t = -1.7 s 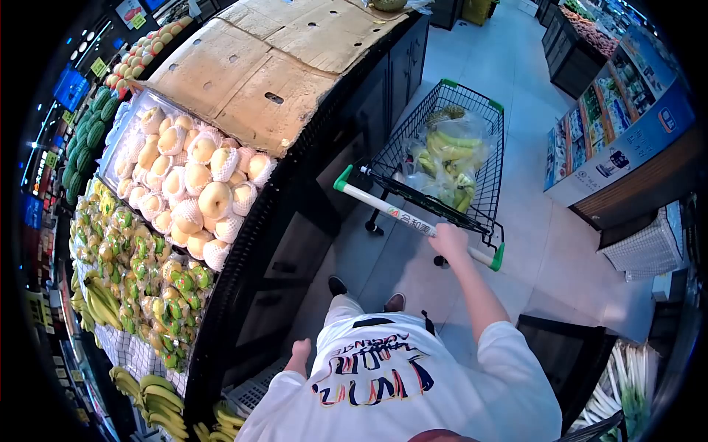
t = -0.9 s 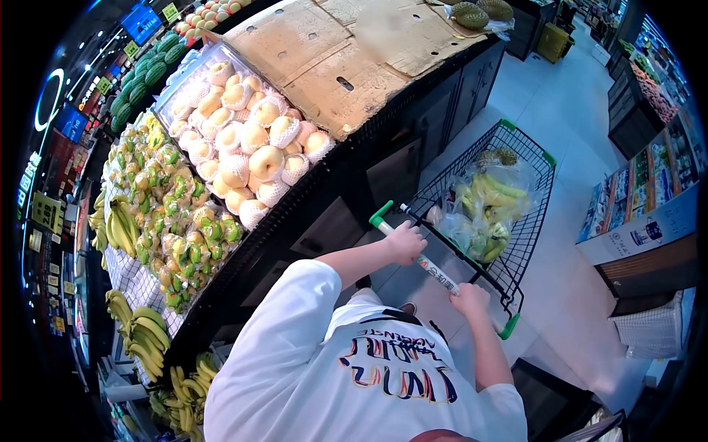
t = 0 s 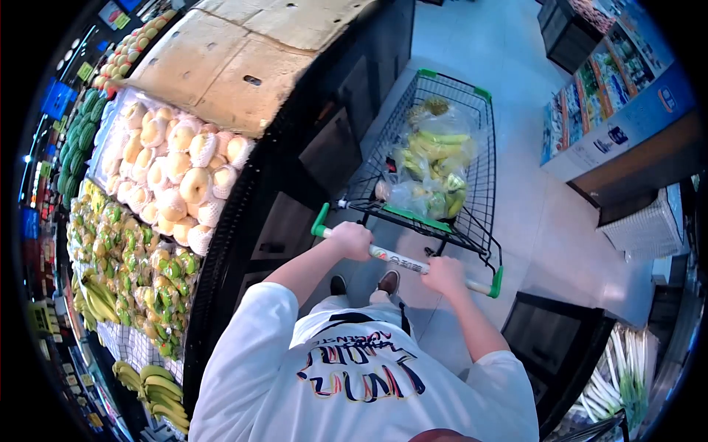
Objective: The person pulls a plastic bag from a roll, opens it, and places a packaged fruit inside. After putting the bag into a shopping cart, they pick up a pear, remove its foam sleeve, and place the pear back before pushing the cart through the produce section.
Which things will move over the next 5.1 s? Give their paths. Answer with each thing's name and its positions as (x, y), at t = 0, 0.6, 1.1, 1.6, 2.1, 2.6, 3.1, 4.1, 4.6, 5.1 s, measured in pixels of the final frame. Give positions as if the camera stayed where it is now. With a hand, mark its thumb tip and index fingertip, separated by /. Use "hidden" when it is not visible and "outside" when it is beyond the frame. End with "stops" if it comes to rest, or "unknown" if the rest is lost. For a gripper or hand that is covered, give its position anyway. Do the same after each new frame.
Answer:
black shopping cart with green trim: (431, 172) (390, 189) (396, 154) (444, 93) (466, 47) (468, 17) (476, 1) outside outside outside
left hand: (368, 257)/(364, 249) (350, 263)/(349, 254) (362, 227)/(360, 222) (410, 146)/(405, 140) (439, 78)/(434, 77) (453, 46)/(450, 48) (472, 26)/(465, 27) (483, 0)/outside outside outside
right hand: (426, 275)/(434, 273) (416, 281)/(423, 278) (425, 249)/(432, 247) (467, 164)/(472, 164) (485, 98)/(490, 101) (490, 57)/(495, 59) (501, 32)/(504, 33) (504, 2)/(505, 3) outside outside

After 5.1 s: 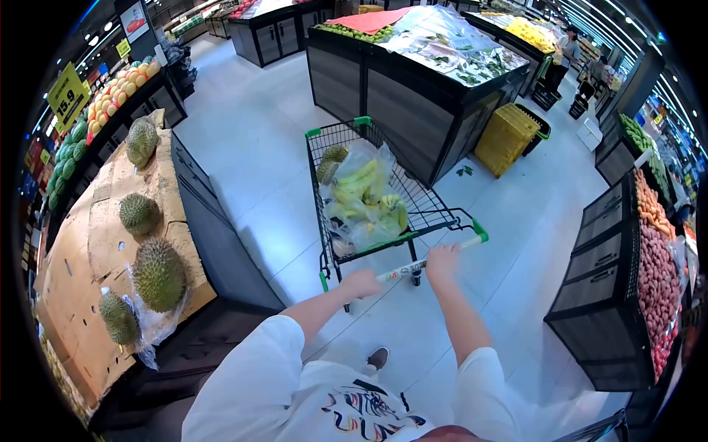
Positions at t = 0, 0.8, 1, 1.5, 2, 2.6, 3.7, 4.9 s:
black shopping cart with green trim: (374, 201) (303, 128) (293, 117) (276, 91) (245, 85) (221, 85) (195, 74) (162, 91)
left hand: (374, 291)/(369, 293) (326, 176)/(321, 177) (317, 157)/(313, 159) (289, 121)/(285, 125) (252, 108)/(250, 111) (232, 100)/(224, 94) (203, 86)/(198, 86) (177, 88)/(176, 91)
right hand: (434, 256)/(434, 256) (375, 156)/(376, 153) (363, 138)/(364, 136) (322, 105)/(323, 105) (281, 95)/(285, 93) (250, 83)/(252, 81) (216, 73)/(216, 73) (183, 81)/(183, 81)

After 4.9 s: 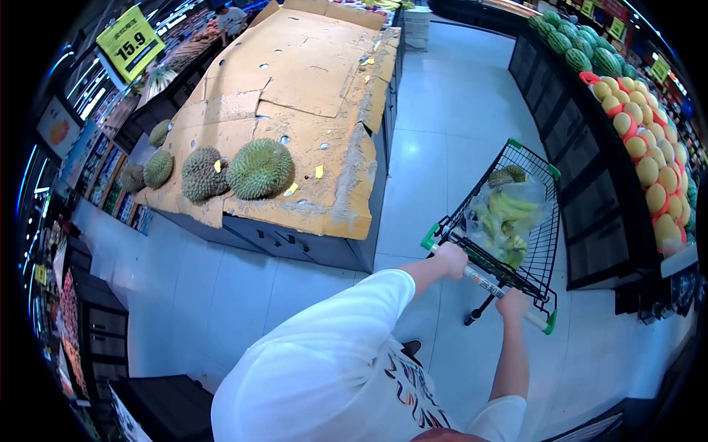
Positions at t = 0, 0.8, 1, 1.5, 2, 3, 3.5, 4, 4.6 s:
black shopping cart with green trim: (506, 223) (478, 160) (478, 140) (467, 119) (469, 110) (510, 143) (509, 154) (488, 118) (488, 118)
spiky durian with yellow stem tag: (507, 178) (507, 178) (507, 178) (507, 178) (507, 178) (507, 178) (507, 178) (507, 178) (461, 144)
left hand: (456, 274)/(453, 268) (458, 196)/(453, 193) (454, 177)/(451, 176) (445, 151)/(441, 150) (464, 142)/(460, 143) (522, 158)/(526, 158) (463, 153)/(465, 155) (445, 124)/(445, 127) (456, 99)/(457, 99)
right hand: (503, 301)/(508, 300) (506, 211)/(510, 210) (504, 194)/(506, 196) (492, 161)/(495, 162) (506, 150)/(506, 150) (573, 162)/(577, 162) (582, 164)/(585, 162) (485, 98)/(488, 101) (467, 122)/(468, 123)

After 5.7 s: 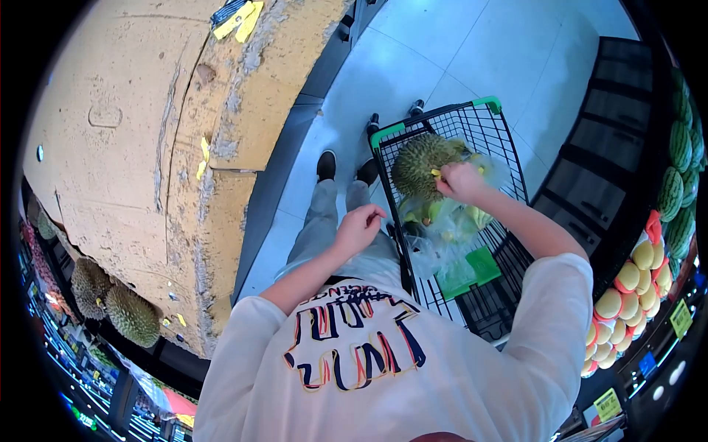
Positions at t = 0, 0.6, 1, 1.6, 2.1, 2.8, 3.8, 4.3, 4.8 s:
spiky durian with yellow stem tag: (426, 167) (493, 228) (315, 354) (163, 355) (154, 318) (149, 307) stops
left hand: (378, 221)/(381, 219) (355, 240)/(358, 234) (291, 309)/(291, 308) (231, 353)/(239, 356) (284, 320)/(291, 318) (269, 305)/(275, 302) (283, 301)/(280, 294) (279, 295)/(278, 289) (287, 284)/(286, 278)
right hand: (438, 182)/(451, 181) (538, 257)/(559, 275) (340, 435)/outside (150, 384)/(157, 390) (129, 337)/(130, 338) (119, 331)/(117, 317) (352, 329)/(351, 325) (440, 362)/(449, 360) (470, 378)/(479, 372)

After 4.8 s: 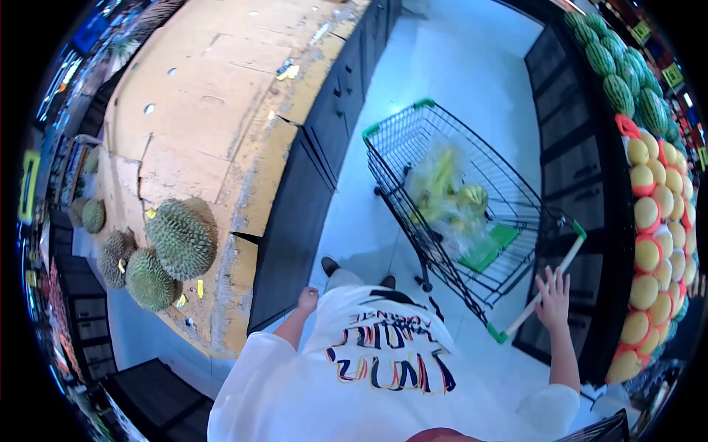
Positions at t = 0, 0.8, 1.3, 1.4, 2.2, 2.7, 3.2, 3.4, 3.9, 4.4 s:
black shopping cart with green trim: (462, 210) (462, 202) (442, 166) (439, 159) (428, 105) (432, 80) (442, 61) (448, 55) (457, 42) (459, 32)
left hand: (315, 293)/(314, 291) (338, 277)/(341, 274) (441, 288)/(451, 260) (436, 278)/(441, 255) (395, 149)/(396, 146) (393, 98)/(392, 98) (425, 61)/(420, 63) (430, 51)/(429, 53) (443, 30)/(442, 32) (448, 18)/(448, 21)
right hand: (542, 304)/(541, 279) (516, 307)/(520, 308) (459, 262)/(464, 263) (462, 259)/(468, 253) (450, 161)/(456, 160) (455, 116)/(458, 118) (474, 77)/(476, 79) (479, 62)/(479, 64) (481, 44)/(482, 46) (484, 31)/(485, 33)

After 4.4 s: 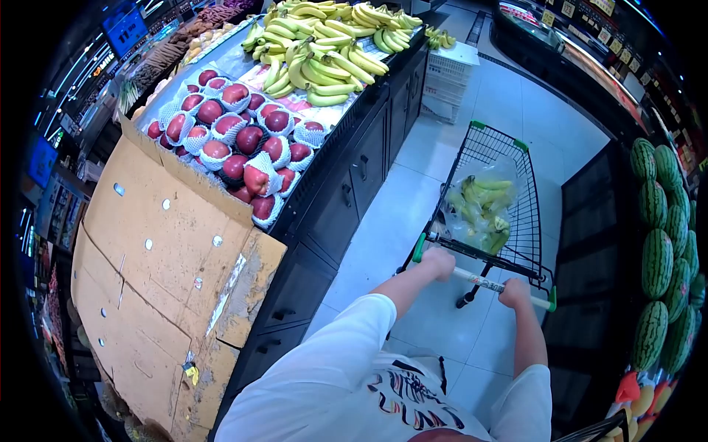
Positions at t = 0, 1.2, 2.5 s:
black shopping cart with green trim: (487, 208) (519, 138) (483, 111)
left hand: (441, 274)/(442, 271) (485, 180)/(482, 182) (462, 144)/(461, 144)
right hand: (505, 293)/(504, 293) (535, 200)/(531, 200) (503, 166)/(505, 168)

